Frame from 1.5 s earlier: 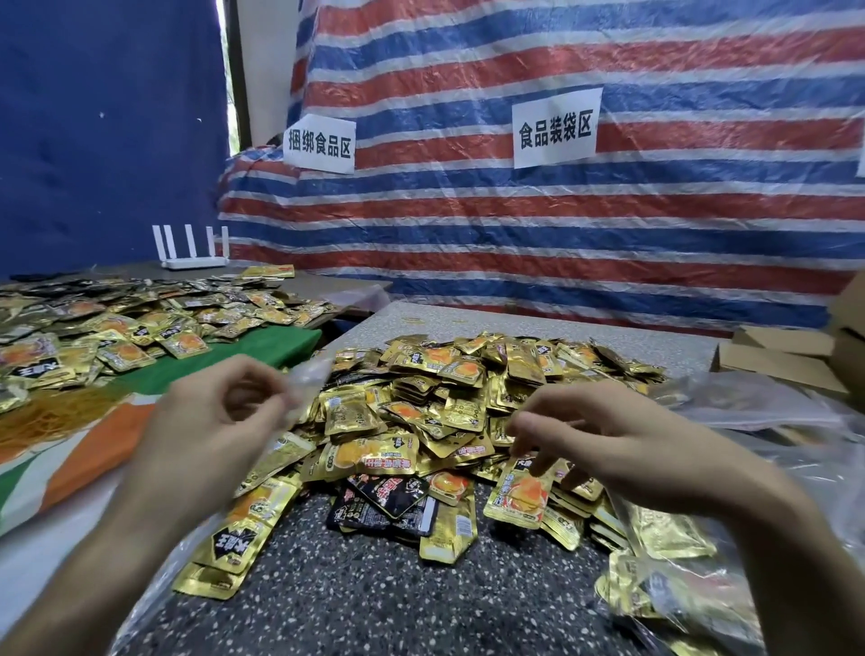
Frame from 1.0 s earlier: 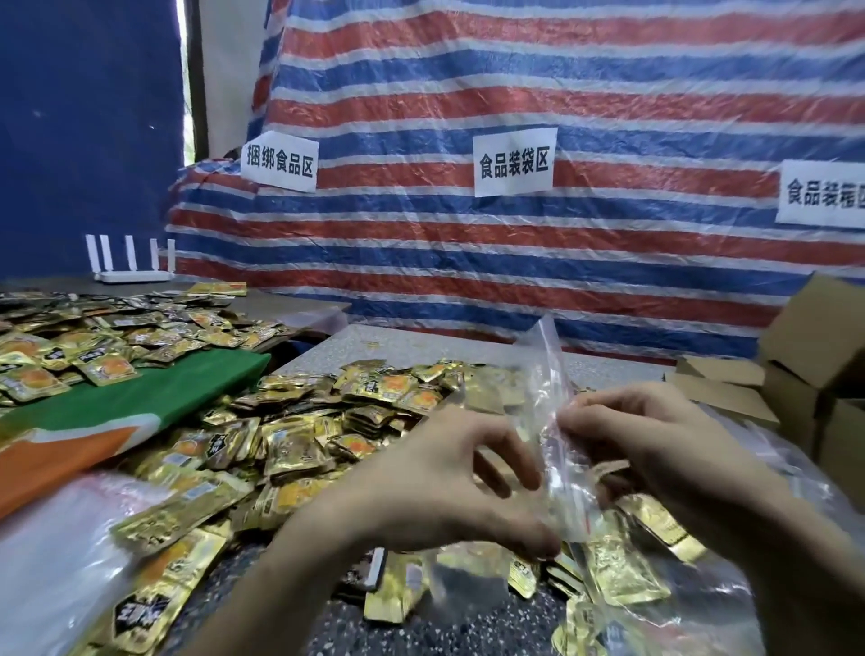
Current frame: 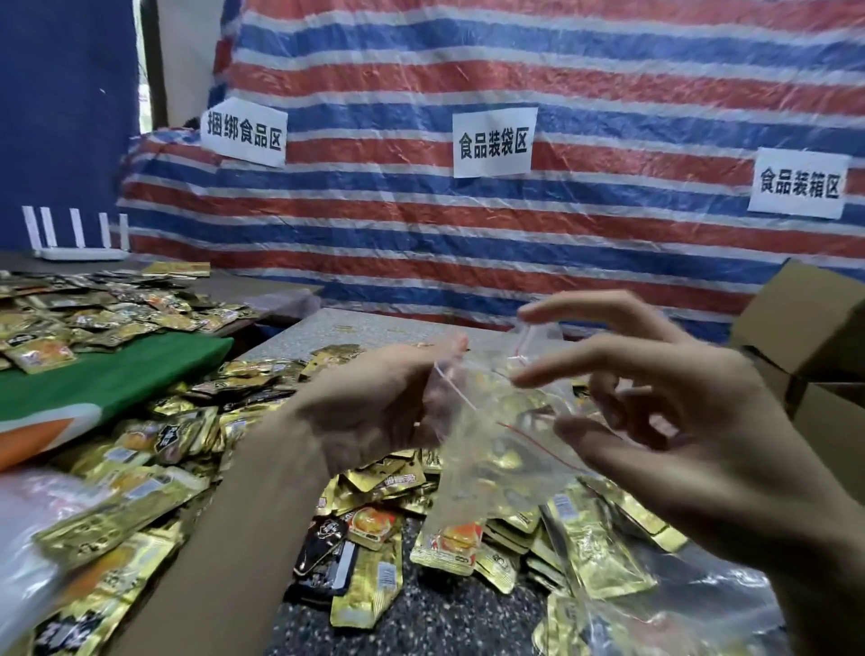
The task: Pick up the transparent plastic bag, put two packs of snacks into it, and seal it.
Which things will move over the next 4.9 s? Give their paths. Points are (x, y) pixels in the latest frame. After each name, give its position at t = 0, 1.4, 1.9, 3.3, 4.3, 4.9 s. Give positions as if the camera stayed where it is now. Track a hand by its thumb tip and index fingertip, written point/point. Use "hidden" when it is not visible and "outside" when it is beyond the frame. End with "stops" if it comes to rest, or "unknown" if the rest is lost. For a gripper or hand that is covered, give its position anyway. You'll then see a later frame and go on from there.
transparent zip bag: (497, 440) (494, 508) (443, 549) (507, 542) (501, 525) (485, 538)
gold snack pack: hidden (464, 359) (448, 346) (497, 562) (498, 550) (482, 558)
black snack pack: hidden hidden hidden hidden (397, 398) (438, 323)
left hand: (472, 342)/(456, 379) (442, 344)/(455, 342) (414, 300)/(408, 321) (406, 412)/(427, 416) (382, 353)/(378, 357) (387, 241)/(379, 253)
right hand: (549, 431)/(524, 401) (533, 481)/(529, 481) (482, 506)/(483, 511) (562, 468)/(546, 466) (542, 464)/(542, 475) (513, 470)/(511, 478)

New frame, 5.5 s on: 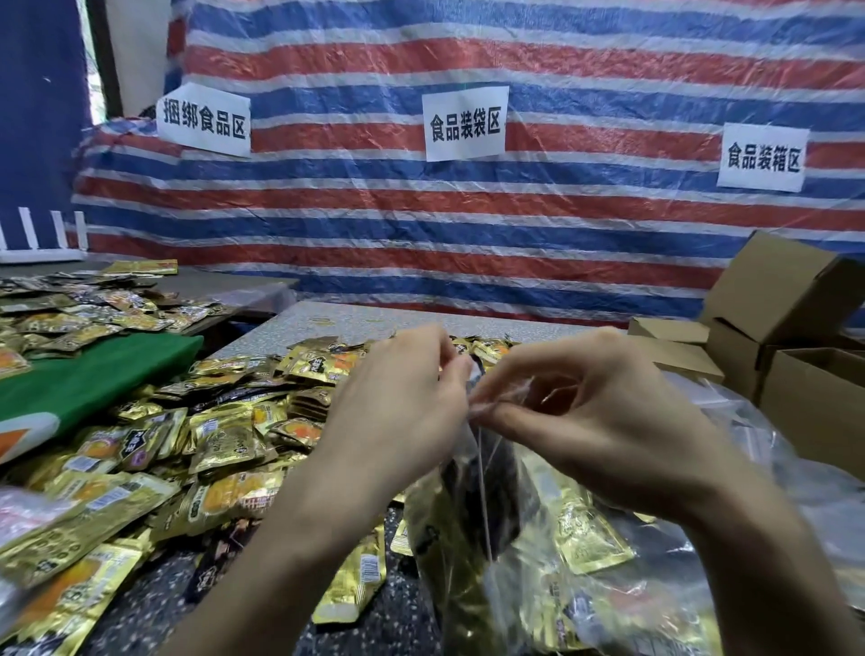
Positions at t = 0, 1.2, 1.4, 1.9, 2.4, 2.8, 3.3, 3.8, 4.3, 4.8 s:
transparent zip bag: (480, 534) (464, 524) (460, 521) (468, 519) (476, 513) (456, 531) (455, 534) (454, 536) (444, 538) (444, 528)
gold snack pack: (449, 568) (417, 550) (410, 548) (413, 545) (421, 540) (433, 549) (431, 552) (409, 555) (389, 567) (385, 560)
black snack pack: (487, 494) (477, 592) (466, 586) (465, 592) (471, 588) (478, 608) (476, 612) (465, 599) stops
left hand: (465, 339)/(450, 374) (427, 441)/(405, 429) (388, 424)/(405, 419) (382, 407)/(380, 408) (389, 409)/(384, 408) (417, 421)/(413, 424) (435, 431)/(426, 445) (445, 424)/(426, 453) (442, 438)/(436, 452) (430, 426)/(424, 441)
right hand: (477, 414)/(472, 418) (531, 459)/(536, 444) (537, 446)/(537, 441) (571, 427)/(559, 411) (583, 406)/(577, 377) (412, 415)/(414, 383) (418, 417)/(423, 415) (424, 425)/(424, 417) (439, 433)/(425, 428) (451, 433)/(463, 441)

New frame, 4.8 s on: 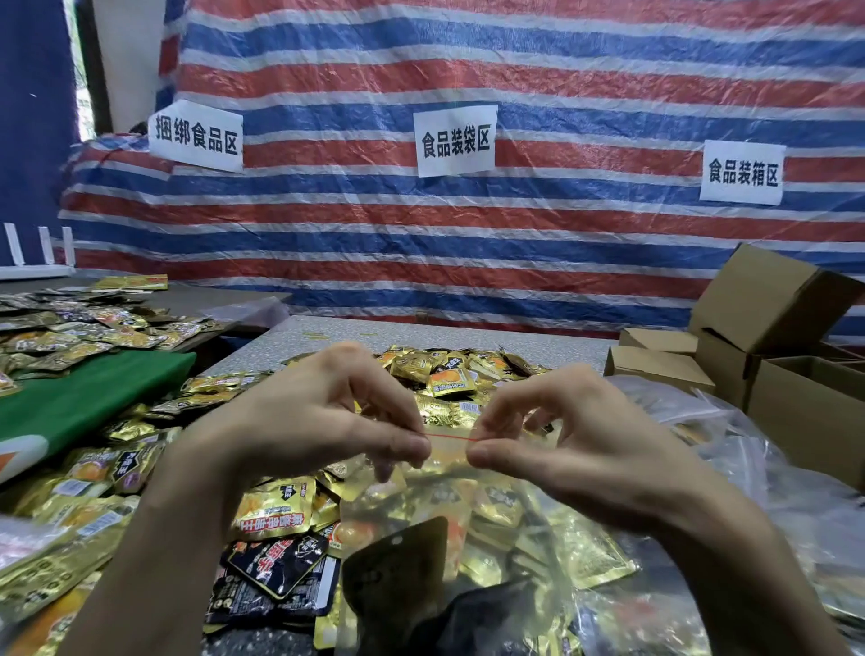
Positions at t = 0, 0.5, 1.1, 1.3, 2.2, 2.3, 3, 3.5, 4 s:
transparent zip bag: (453, 548) (450, 542) (289, 503) (372, 534) (483, 563) (482, 563) (456, 555) (451, 545) (462, 536)
gold snack pack: (395, 582) (386, 570) (213, 535) (312, 587) (441, 585) (440, 588) (416, 595) (404, 592) (409, 583)
black snack pack: (476, 619) (462, 611) (272, 578) (379, 589) (515, 640) (518, 639) (502, 633) (487, 623) (489, 620)
left hand: (438, 445)/(430, 460) (400, 431)/(405, 443) (316, 400)/(311, 405) (412, 431)/(396, 445) (448, 430)/(440, 450) (447, 430)/(442, 456) (433, 441)/(421, 470) (406, 437)/(398, 465) (395, 428)/(389, 456)
right hand: (457, 451)/(469, 459) (537, 451)/(530, 453) (626, 424)/(606, 397) (465, 422)/(451, 363) (437, 435)/(434, 438) (435, 434)/(432, 443) (429, 447)/(435, 453) (490, 454)/(490, 457) (549, 459)/(528, 448)

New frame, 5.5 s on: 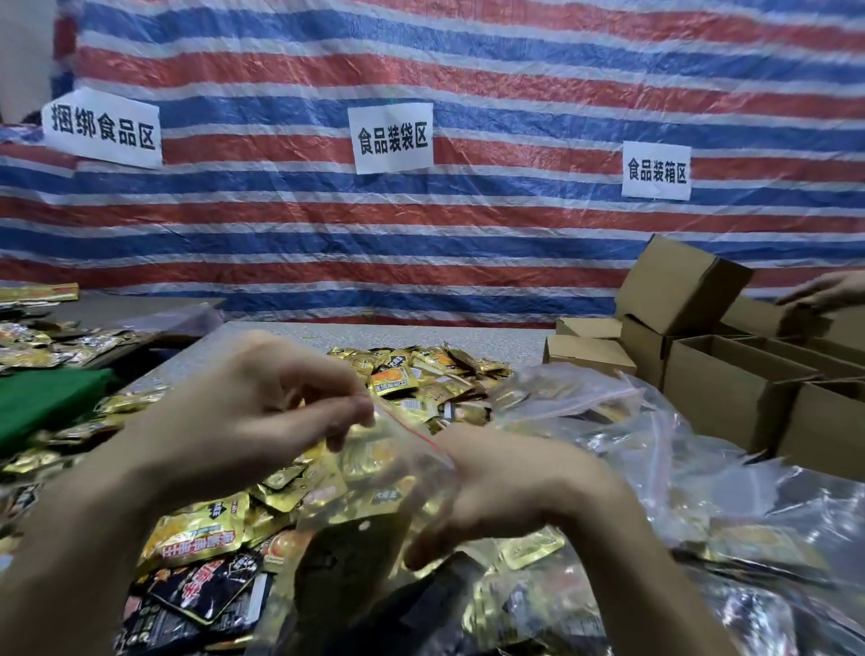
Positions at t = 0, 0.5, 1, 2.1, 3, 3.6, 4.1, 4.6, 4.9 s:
transparent zip bag: (378, 541) (575, 337) (608, 427) (621, 418) hidden hidden hidden hidden hidden
gold snack pack: (349, 575) (542, 346) (608, 416) hidden hidden hidden hidden hidden hidden
black snack pack: (419, 609) (575, 396) hidden hidden hidden hidden hidden hidden hidden
transparent zip bag: hidden hidden hidden hidden hidden outside (206, 340) (374, 444) (370, 468)
left hand: (378, 407)/(379, 432) (461, 402)/(465, 376) (504, 429)/(500, 411) (388, 485)/(397, 433) outside outside (174, 393)/(212, 372) (382, 429)/(408, 411) (376, 373)/(382, 420)
right hand: (406, 553)/(390, 499) (607, 319)/(577, 325) (597, 462)/(613, 452) (415, 404)/(414, 418) (375, 435)/(382, 444) (366, 444)/(372, 455) (359, 344)/(346, 417) (404, 391)/(403, 424) (389, 423)/(395, 427)

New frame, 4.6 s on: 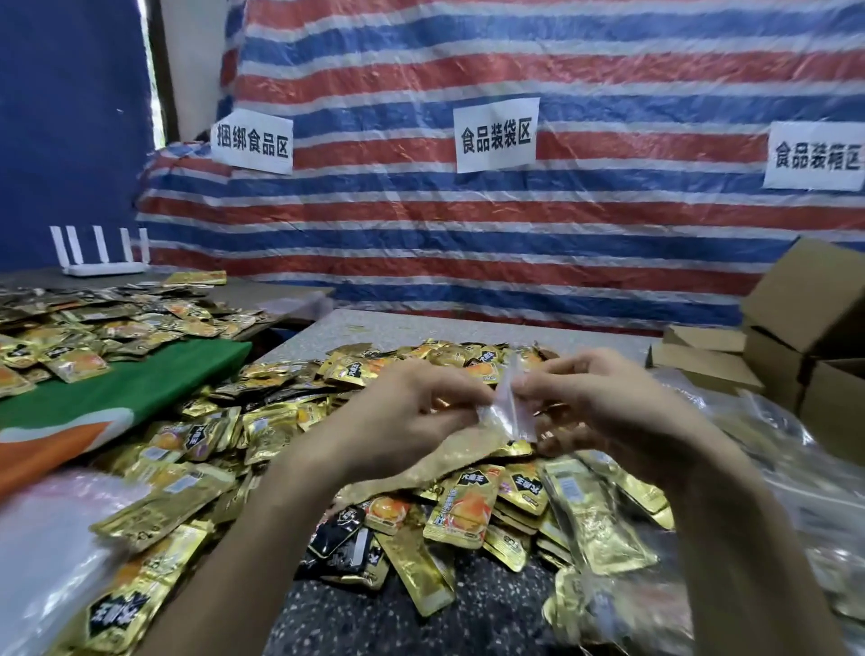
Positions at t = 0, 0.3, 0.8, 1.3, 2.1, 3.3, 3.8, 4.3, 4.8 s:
transparent zip bag: (473, 426) (471, 446) (463, 405) (431, 425) (503, 471) (473, 527) (466, 496) (465, 525) (479, 519)
gold snack pack: hidden hidden hidden hidden hidden (385, 437) (475, 526) (450, 544) (468, 543)
left hand: (481, 414)/(505, 401) (481, 362)/(481, 406) (421, 355)/(413, 394) (427, 335)/(430, 361) (470, 444)/(468, 439) (423, 374)/(418, 374) (466, 337)/(464, 412) (419, 360)/(431, 359) (393, 465)/(400, 428)
right hand: (505, 381)/(502, 411) (492, 407)/(496, 412) (532, 383)/(546, 388) (500, 411)/(487, 423) (539, 405)/(530, 399) (447, 454)/(432, 450) (487, 374)/(478, 372) (498, 420)/(495, 427) (516, 406)/(499, 414)

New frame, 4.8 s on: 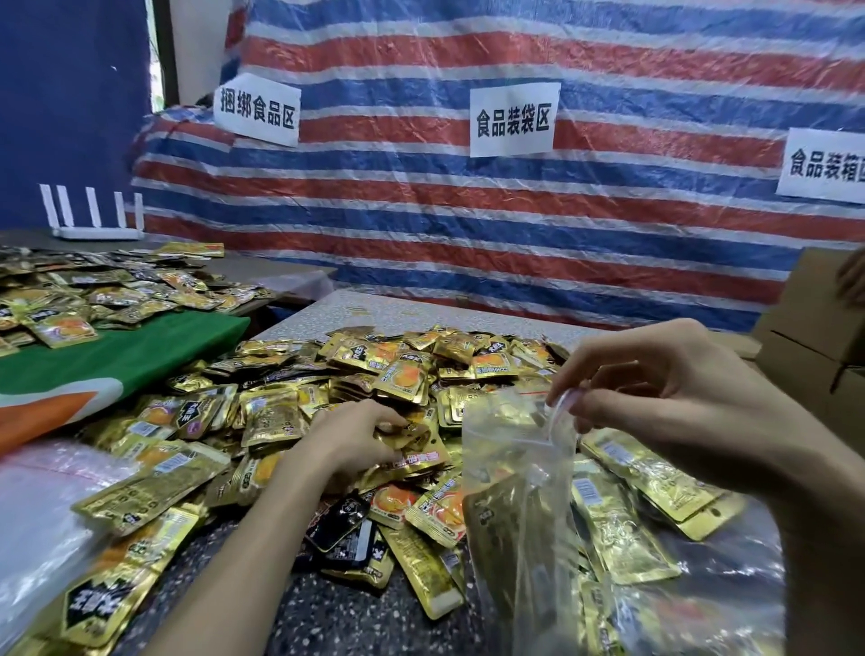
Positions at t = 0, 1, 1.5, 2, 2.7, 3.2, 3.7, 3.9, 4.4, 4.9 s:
transparent zip bag: (520, 527) (518, 530) (496, 535) (525, 517) (497, 529) (488, 525) (491, 515) (489, 515) (491, 511) (498, 514)
gold snack pack: (507, 555) (504, 549) (486, 555) (515, 550) (475, 567) (492, 580) (493, 577) (487, 576) (492, 576) (496, 586)
gold snack pack with orange picture: (403, 460) (446, 315) (489, 355) (553, 517) (520, 558) (540, 550) (547, 540) stops
left hand: (400, 456)/(409, 417) (398, 245)/(398, 246) (480, 302)/(467, 322) (571, 366)/(549, 439) (490, 408)/(476, 426) (458, 418)/(455, 407) (421, 396)/(433, 368) (408, 398)/(407, 389) (391, 386)/(405, 382) (425, 396)/(426, 402)
right hand: (566, 403)/(544, 411) (556, 403)/(539, 410) (520, 402)/(499, 403) (558, 363)/(541, 365) (539, 481)/(555, 472) (573, 469)/(584, 464) (605, 437)/(590, 449) (604, 439)/(597, 431) (617, 443)/(609, 412) (513, 416)/(504, 352)

